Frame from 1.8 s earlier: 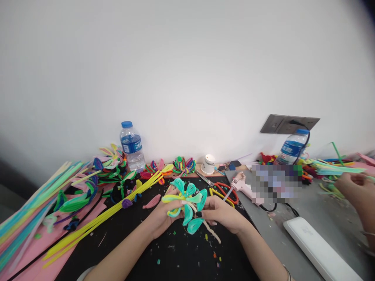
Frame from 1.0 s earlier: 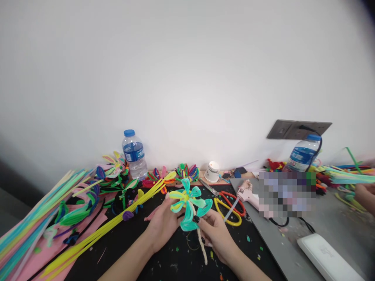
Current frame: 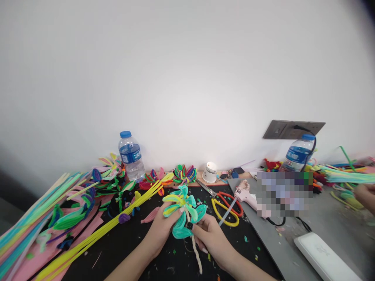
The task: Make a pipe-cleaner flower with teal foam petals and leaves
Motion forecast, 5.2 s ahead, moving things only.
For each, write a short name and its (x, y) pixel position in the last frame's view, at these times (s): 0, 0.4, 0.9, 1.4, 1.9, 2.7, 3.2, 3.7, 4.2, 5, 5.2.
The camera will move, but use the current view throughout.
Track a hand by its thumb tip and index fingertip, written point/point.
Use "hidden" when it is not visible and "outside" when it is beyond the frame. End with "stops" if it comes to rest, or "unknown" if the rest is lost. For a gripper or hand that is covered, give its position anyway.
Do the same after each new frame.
teal pipe-cleaner flower: (185, 212) (185, 214) (185, 214) (184, 214) (184, 214) (185, 213) (185, 213) (186, 212) (190, 212) (194, 209) (194, 209)
left hand: (185, 206)/(186, 199) (184, 208)/(182, 203) (183, 209)/(181, 203) (184, 208)/(185, 204) (184, 209)/(184, 204) (183, 206)/(184, 203) (183, 209)/(181, 203) (184, 207)/(183, 203) (189, 211)/(190, 206) (170, 197)/(175, 192) (175, 198)/(174, 192)
right hand: (188, 222)/(188, 225) (189, 223)/(190, 230) (189, 224)/(187, 229) (189, 223)/(190, 231) (188, 226)/(189, 231) (189, 223)/(189, 231) (190, 223)/(189, 229) (190, 222)/(189, 225) (194, 217)/(197, 223) (200, 213)/(203, 216) (200, 213)/(204, 217)

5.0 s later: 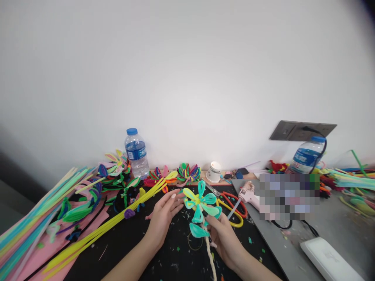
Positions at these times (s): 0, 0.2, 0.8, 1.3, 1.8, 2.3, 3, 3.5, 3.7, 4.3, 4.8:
left hand: (176, 195)/(180, 190) (180, 197)/(179, 190) (177, 196)/(177, 196) (179, 196)/(180, 198) (177, 195)/(176, 206) (172, 193)/(175, 203) (182, 198)/(176, 207) (180, 196)/(174, 203) (180, 197)/(173, 200) (174, 193)/(175, 193) (174, 195)/(172, 194)

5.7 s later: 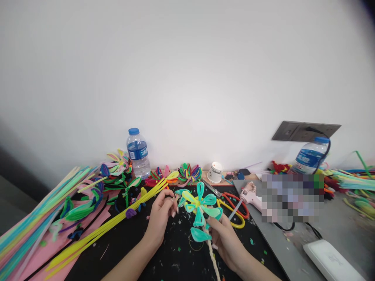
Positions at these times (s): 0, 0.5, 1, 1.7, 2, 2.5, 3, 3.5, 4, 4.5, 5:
left hand: (176, 199)/(174, 198) (175, 197)/(175, 195) (175, 198)/(174, 200) (174, 202)/(173, 205) (174, 203)/(172, 205) (174, 203)/(173, 204) (182, 198)/(180, 191) (176, 195)/(176, 191) (176, 193)/(177, 191) (179, 195)/(182, 196) (185, 211)/(194, 206)

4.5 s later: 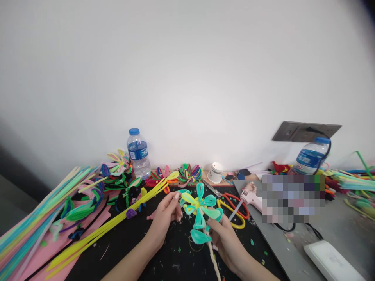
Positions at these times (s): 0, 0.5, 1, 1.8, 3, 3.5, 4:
teal pipe-cleaner flower: (199, 212) (199, 213) (196, 215) (194, 217) (192, 215) stops
left hand: (179, 195)/(182, 197) (185, 212)/(194, 206) (193, 217)/(195, 206) (194, 214)/(195, 209) (192, 209)/(192, 202) (191, 209)/(190, 200) (191, 208)/(189, 196)
right hand: (206, 216)/(204, 213) (205, 216)/(202, 215) (202, 218)/(201, 220) (198, 221)/(199, 221) (200, 218)/(203, 224) (198, 219)/(199, 220) (198, 220)/(199, 219)

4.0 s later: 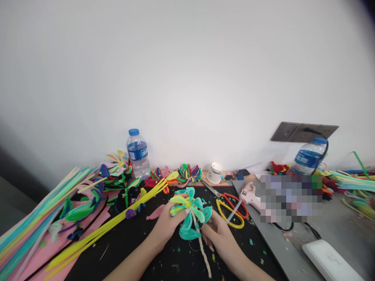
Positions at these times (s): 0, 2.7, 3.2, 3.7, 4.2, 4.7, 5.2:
teal pipe-cleaner flower: (191, 213) (112, 163) stops
small bunch of yellow pipe cleaners: hidden hidden hidden (148, 191) (105, 200) (148, 207) (193, 234)
left hand: (190, 208)/(189, 197) (133, 167)/(137, 166) (156, 191)/(157, 192) (157, 184)/(157, 187) (152, 175)/(156, 170) (160, 162)/(163, 155) (183, 186)/(182, 182)
right hand: (198, 220)/(198, 219) (202, 226)/(194, 225) (201, 226)/(194, 226) (201, 227)/(194, 228) (200, 228)/(193, 228) (199, 227)/(193, 228) (193, 240)/(191, 248)

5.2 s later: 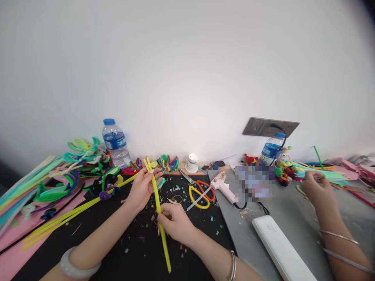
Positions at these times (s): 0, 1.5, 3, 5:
small bunch of yellow pipe cleaners: (159, 211) (167, 189) hidden hidden
bundle of pastel pipe cleaners: (25, 194) (25, 194) (25, 194) (107, 250)
left hand: (155, 171)/(155, 168) (147, 171)/(148, 166) unknown
right hand: (158, 215)/(155, 221) (179, 188)/(172, 189) (173, 192)/(164, 196) (168, 196)/(167, 210)

